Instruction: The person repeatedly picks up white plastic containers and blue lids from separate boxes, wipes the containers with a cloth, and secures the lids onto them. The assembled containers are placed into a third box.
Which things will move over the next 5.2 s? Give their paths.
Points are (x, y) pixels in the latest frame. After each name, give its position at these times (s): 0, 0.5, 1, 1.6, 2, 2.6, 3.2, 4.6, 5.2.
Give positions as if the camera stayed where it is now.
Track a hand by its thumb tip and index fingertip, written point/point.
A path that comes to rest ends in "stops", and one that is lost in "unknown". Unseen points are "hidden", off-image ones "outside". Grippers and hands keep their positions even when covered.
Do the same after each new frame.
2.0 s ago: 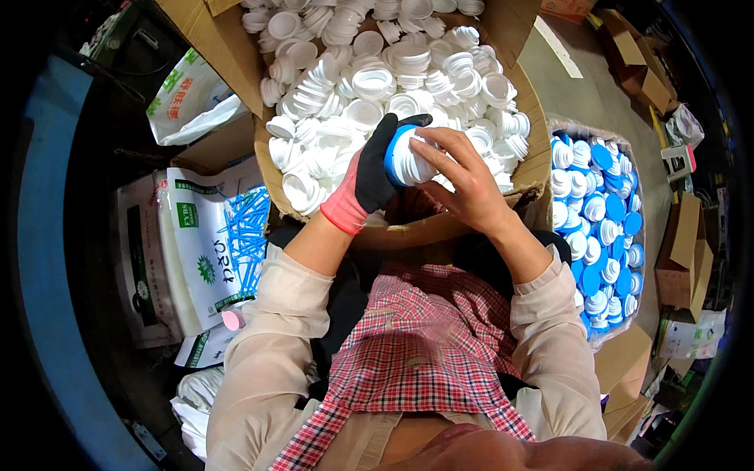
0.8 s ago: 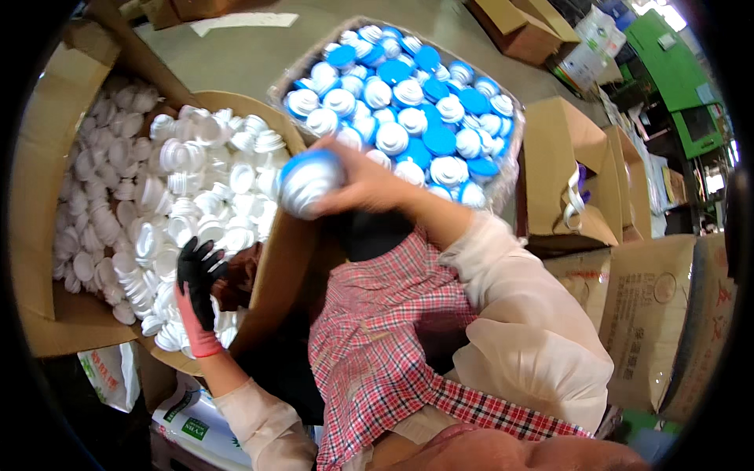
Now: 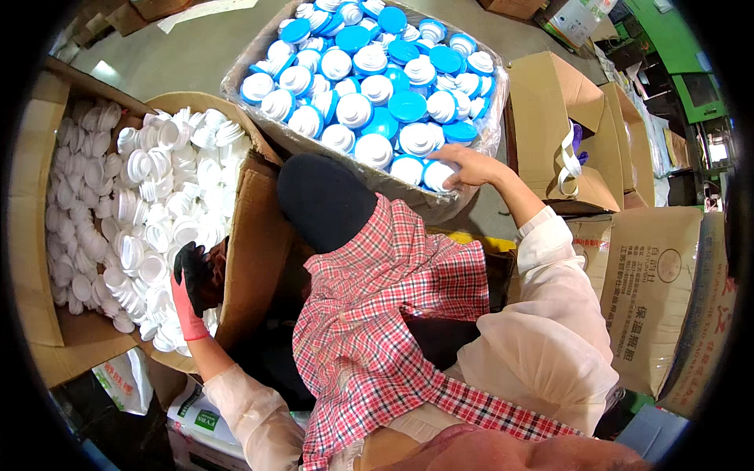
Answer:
left hand: (188, 257)/(193, 244) (196, 263)/(201, 253) (204, 265)/(204, 254) (203, 264)/(204, 254) (194, 264)/(191, 252) (176, 262)/(180, 264) (180, 258)/(183, 264) (196, 253)/(185, 244) (197, 254)/(189, 246)
right hand: (447, 189)/(427, 158) (439, 183)/(427, 154) (443, 180)/(443, 150) (447, 172)/(436, 149) (361, 178)/(353, 163) (210, 299)/(205, 292) (208, 296)/(205, 292) (222, 294)/(225, 283) (227, 291)/(225, 280)

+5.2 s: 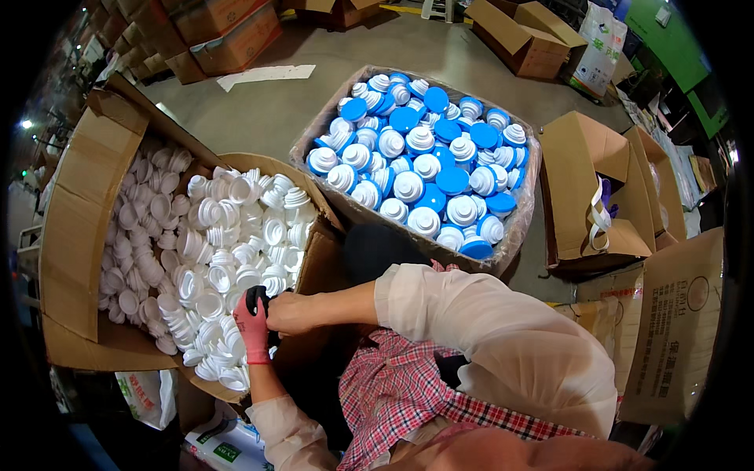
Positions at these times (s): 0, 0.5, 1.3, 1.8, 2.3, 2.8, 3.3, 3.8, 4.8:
brown cloth: hidden hidden hidden (272, 324) (268, 326) (274, 314) (273, 313) (274, 314) (282, 309)
bottle with pink cap: hidden hidden hidden outside outside outside (331, 466) (324, 455) (364, 441)
left hand: (258, 299)/(250, 291) (261, 297)/(258, 289) (266, 298)/(263, 290) (222, 318)/(214, 313) (242, 441)/(239, 443) outside (323, 460)/outside (323, 450)/(312, 458) (339, 462)/(339, 462)
right hand: (283, 335)/(283, 326) (286, 336)/(285, 324) (292, 335)/(288, 326) (299, 321)/(286, 316) (303, 331)/(291, 326) (308, 325)/(292, 316) (307, 326)/(287, 317) (306, 328)/(287, 318) (310, 331)/(293, 318)

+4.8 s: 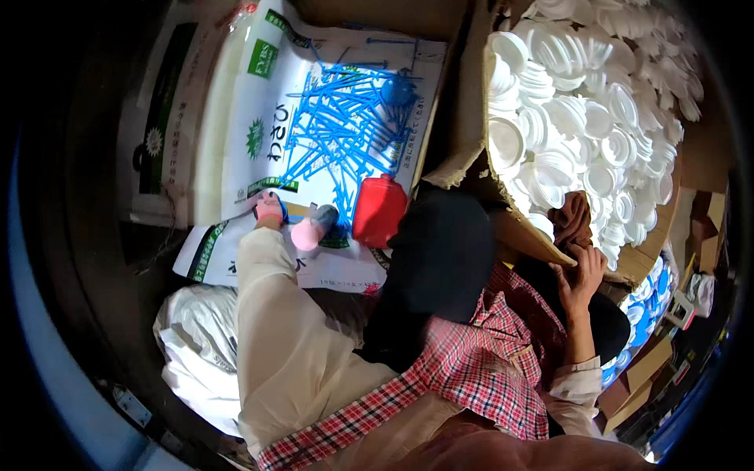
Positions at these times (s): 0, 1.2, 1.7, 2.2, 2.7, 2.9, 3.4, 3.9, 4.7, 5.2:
brown cloth: (573, 221) (561, 217) (581, 205) (618, 187) (623, 217) (585, 224) (617, 230) (623, 218) (567, 228) (567, 228)
blue plastic lid: hidden (396, 51) (595, 151) (583, 159) (583, 159) (583, 159) (602, 140) (624, 158) (660, 194) (662, 228)
blue plastic lid: hidden (382, 56) (609, 150) (643, 206) (619, 199) (611, 197) (594, 215) stops
white ribbed plastic container: hidden hidden hidden hidden hidden hidden hidden hidden (621, 198) (661, 228)
left hand: (275, 201)/(273, 199) (375, 63)/(361, 43) (597, 147)/(613, 123) (643, 191)/(644, 196) (629, 184)/(628, 191) (611, 189)/(606, 172) (591, 147)/(593, 103) (628, 182)/(632, 193) (638, 114)/(665, 162) (658, 169)/(662, 190)
right hand: (554, 264)/(573, 248) (565, 248)/(579, 226) (605, 207)/(608, 195) (621, 211)/(636, 199) (628, 227)/(643, 217) (601, 234)/(608, 217) (632, 240)/(640, 216) (627, 242)/(640, 238) (618, 205)/(619, 192) (661, 251)/(667, 215)

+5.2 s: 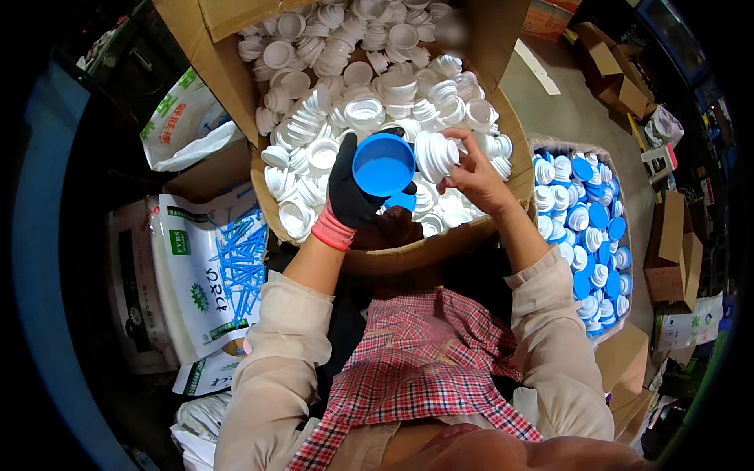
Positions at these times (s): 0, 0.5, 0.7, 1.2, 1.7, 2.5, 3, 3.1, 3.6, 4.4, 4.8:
blue plastic lid: (383, 165) (389, 173) (390, 150) (357, 155) (381, 171) (381, 162) (415, 164) (417, 162) (585, 240) (608, 240) hidden
white ribbed plastic container: (435, 155) (422, 193) (418, 193) (436, 157) (408, 169) (401, 169) (414, 180) (412, 176) (577, 245) (605, 236) hidden
left hand: (350, 139)/(397, 136) (352, 129)/(393, 157) (371, 146)/(374, 123) (303, 130)/(377, 123) (348, 137)/(400, 133) (395, 171)/(402, 140) (408, 189)/(406, 151) (391, 183)/(386, 153) (391, 170)/(395, 160) (387, 182)/(388, 175) (394, 195)/(382, 175)
right hand: (447, 169)/(439, 140) (440, 204)/(419, 187) (433, 212)/(413, 181) (453, 187)/(445, 129) (415, 198)/(411, 150) (410, 198)/(403, 153) (423, 179)/(422, 154) (423, 174)/(424, 149) (589, 250)/(592, 240) (606, 243)/(616, 237) (564, 199)/(565, 190)

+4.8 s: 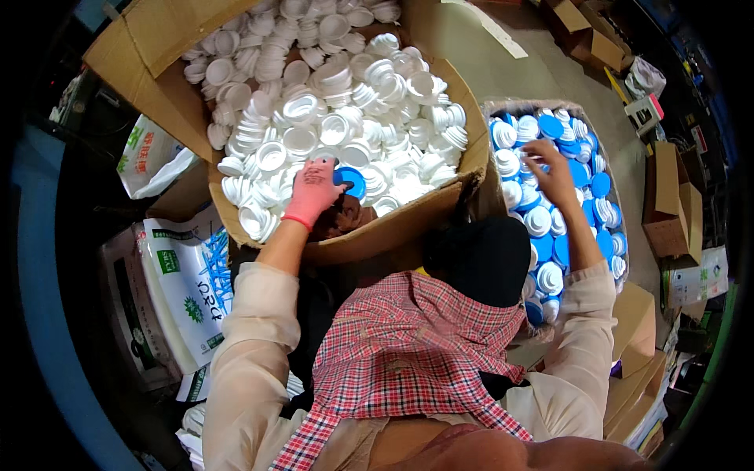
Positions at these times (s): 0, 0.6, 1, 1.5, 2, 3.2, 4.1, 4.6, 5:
blue plastic lid: (348, 184) (302, 141) (309, 150) (301, 151) (324, 161) (348, 152) (355, 165) (368, 178) (341, 181)
white ribbed plastic container: hidden hidden (364, 138) (380, 126) (343, 160) (353, 168) (354, 163) (378, 168) (351, 180)
left hand: (346, 185)/(332, 167) (291, 144)/(311, 128) (298, 144)/(320, 124) (270, 127)/(317, 110) (311, 135)/(347, 127) (342, 176)/(340, 150) (338, 167)/(354, 167) (374, 199)/(360, 137) (309, 154)/(362, 146)
right hand: (526, 162)/(525, 152) (390, 169)/(398, 160) (385, 131)/(383, 122) (396, 153)/(393, 95) (362, 182)/(337, 145) (363, 165)/(363, 140) (372, 156)/(367, 155) (397, 166)/(394, 163) (362, 208)/(359, 157)

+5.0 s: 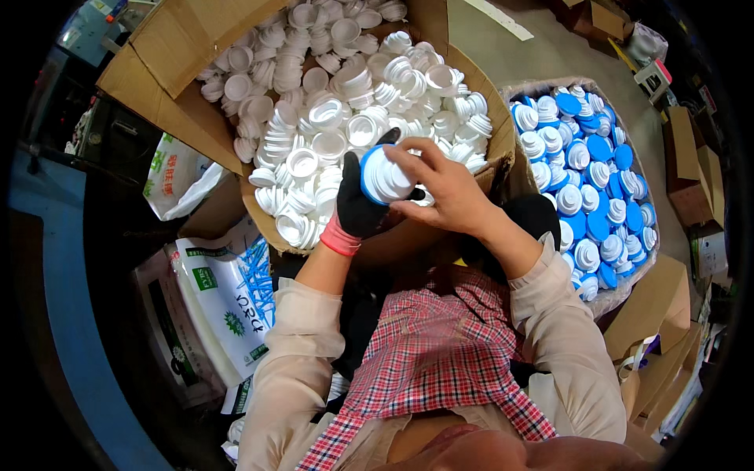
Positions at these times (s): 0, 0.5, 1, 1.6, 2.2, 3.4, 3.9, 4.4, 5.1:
blue plastic lid: (378, 175) (387, 179) (415, 192) (555, 102) (534, 100) hidden hidden hidden hidden
white ribbed plastic container: (389, 173) (393, 182) (412, 204) (555, 102) (538, 93) hidden hidden hidden hidden
left hand: (344, 153)/(394, 140) (372, 170)/(393, 153) (371, 165)/(410, 156) (426, 202)/(428, 193) (430, 209)/(431, 196) (370, 182)/(360, 172) (382, 190)/(370, 180) (375, 188)/(362, 178) (382, 182)/(371, 169)
right hand: (402, 199)/(395, 149) (389, 206)/(389, 160) (418, 221)/(422, 172) (558, 96)/(566, 97) (542, 104)/(551, 91) (388, 152)/(382, 132) (403, 127)/(396, 111) (407, 74)/(398, 51) (366, 93)/(360, 64)

